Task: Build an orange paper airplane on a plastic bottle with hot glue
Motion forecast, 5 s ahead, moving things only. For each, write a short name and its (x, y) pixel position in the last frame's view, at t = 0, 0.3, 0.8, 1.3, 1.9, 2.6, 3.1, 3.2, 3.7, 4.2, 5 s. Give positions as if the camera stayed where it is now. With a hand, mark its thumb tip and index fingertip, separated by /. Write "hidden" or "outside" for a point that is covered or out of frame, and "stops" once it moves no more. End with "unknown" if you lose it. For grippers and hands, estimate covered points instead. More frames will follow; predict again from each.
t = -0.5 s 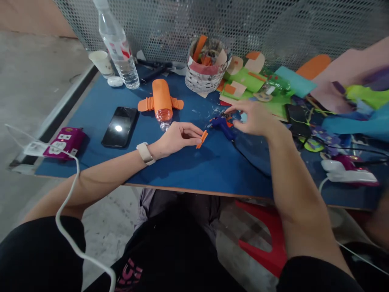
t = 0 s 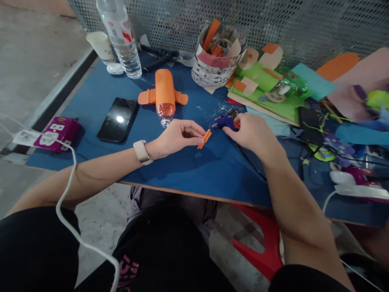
small folded orange paper strip: (205, 139) (204, 138) (202, 133) (195, 122) (193, 125) (189, 116) (190, 118) (190, 120) (193, 121) stops
blue and orange hot glue gun: (227, 122) (233, 114) (245, 103) (244, 107) (240, 112) (230, 120) (247, 109) (255, 110) (247, 110) (246, 111) (249, 110)
left hand: (209, 145)/(206, 137) (208, 144)/(205, 137) (206, 139)/(203, 132) (198, 127)/(195, 123) (197, 129)/(194, 126) (193, 116)/(189, 116) (195, 122)/(190, 118) (196, 123)/(190, 120) (199, 126)/(192, 123) stops
right hand: (219, 129)/(233, 129) (226, 120)/(237, 127) (239, 102)/(239, 114) (237, 105)/(231, 123) (239, 108)/(230, 125) (230, 120)/(221, 134) (241, 110)/(239, 127) (250, 107)/(247, 124) (239, 106)/(237, 123) (238, 108)/(240, 125) (241, 107)/(242, 126)

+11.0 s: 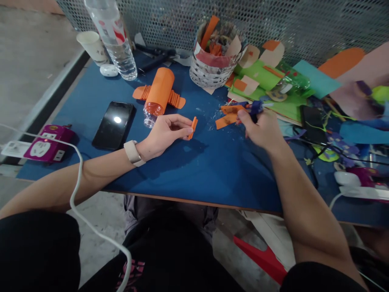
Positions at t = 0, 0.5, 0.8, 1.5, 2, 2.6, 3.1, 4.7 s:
blue and orange hot glue gun: (243, 109) (240, 115) (239, 116) (240, 115) (236, 122) (230, 133) (225, 135) (226, 134)

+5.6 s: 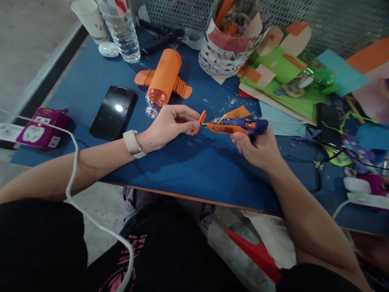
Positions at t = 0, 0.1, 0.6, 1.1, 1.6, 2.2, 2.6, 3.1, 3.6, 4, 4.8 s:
blue and orange hot glue gun: (240, 126) (241, 126) (243, 124) (243, 126) (249, 120) (254, 109) (250, 117) (234, 119) (234, 123) (239, 121) hidden
left hand: (208, 127)/(201, 123) (208, 127)/(201, 122) (208, 127)/(201, 124) (207, 128)/(201, 124) (207, 130)/(202, 125) (206, 127)/(198, 122) (206, 128)/(199, 122) (206, 128)/(198, 123) (206, 129)/(199, 123) (202, 118)/(196, 115) (210, 120)/(195, 119)

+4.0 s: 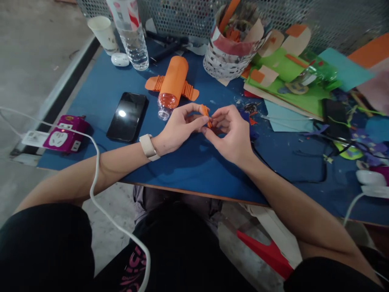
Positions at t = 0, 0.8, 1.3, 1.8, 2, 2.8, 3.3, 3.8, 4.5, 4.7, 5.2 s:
small folded orange paper strip: (207, 116) (212, 119) (214, 121) (216, 121) (214, 121) (215, 123) (216, 123) (214, 126) (217, 127) stops
left hand: (213, 119)/(205, 116) (222, 120)/(205, 120) (223, 125)/(210, 123) (218, 129)/(220, 122) (215, 128)/(219, 120) (214, 129)/(222, 119) (216, 131)/(227, 120) (217, 135)/(227, 121) (219, 139)/(226, 124) (220, 140)/(228, 124) (216, 135)/(215, 126)
right hand: (194, 131)/(211, 119) (210, 125)/(215, 121) (216, 123)/(217, 121) (220, 121)/(217, 119) (222, 121)/(217, 117) (221, 120)/(219, 117) (221, 122)/(220, 117) (222, 121)/(223, 117) (223, 122)/(226, 116) (225, 122)/(227, 115) (224, 123)/(222, 119)

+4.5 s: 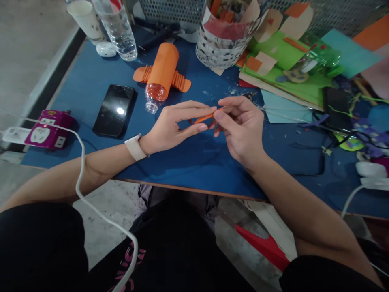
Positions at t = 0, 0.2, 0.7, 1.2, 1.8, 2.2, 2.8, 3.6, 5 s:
small folded orange paper strip: (207, 117) (207, 117) (209, 115) (207, 116) (209, 117) (208, 119) (207, 119) (208, 119) (196, 134)
left hand: (209, 130)/(216, 114) (209, 131)/(218, 113) (207, 125)/(205, 116) (206, 122)/(205, 117) (204, 122)/(205, 118) (204, 122)/(204, 119) (205, 121)/(202, 121) (206, 120)/(200, 120) (205, 111)/(200, 111)
right hand: (211, 110)/(217, 105) (213, 110)/(217, 103) (211, 111)/(212, 108) (212, 117)/(213, 115) (211, 116)/(213, 117) (206, 119)/(212, 120) (206, 119)/(214, 121) (204, 120)/(219, 123) (200, 128)/(201, 130)

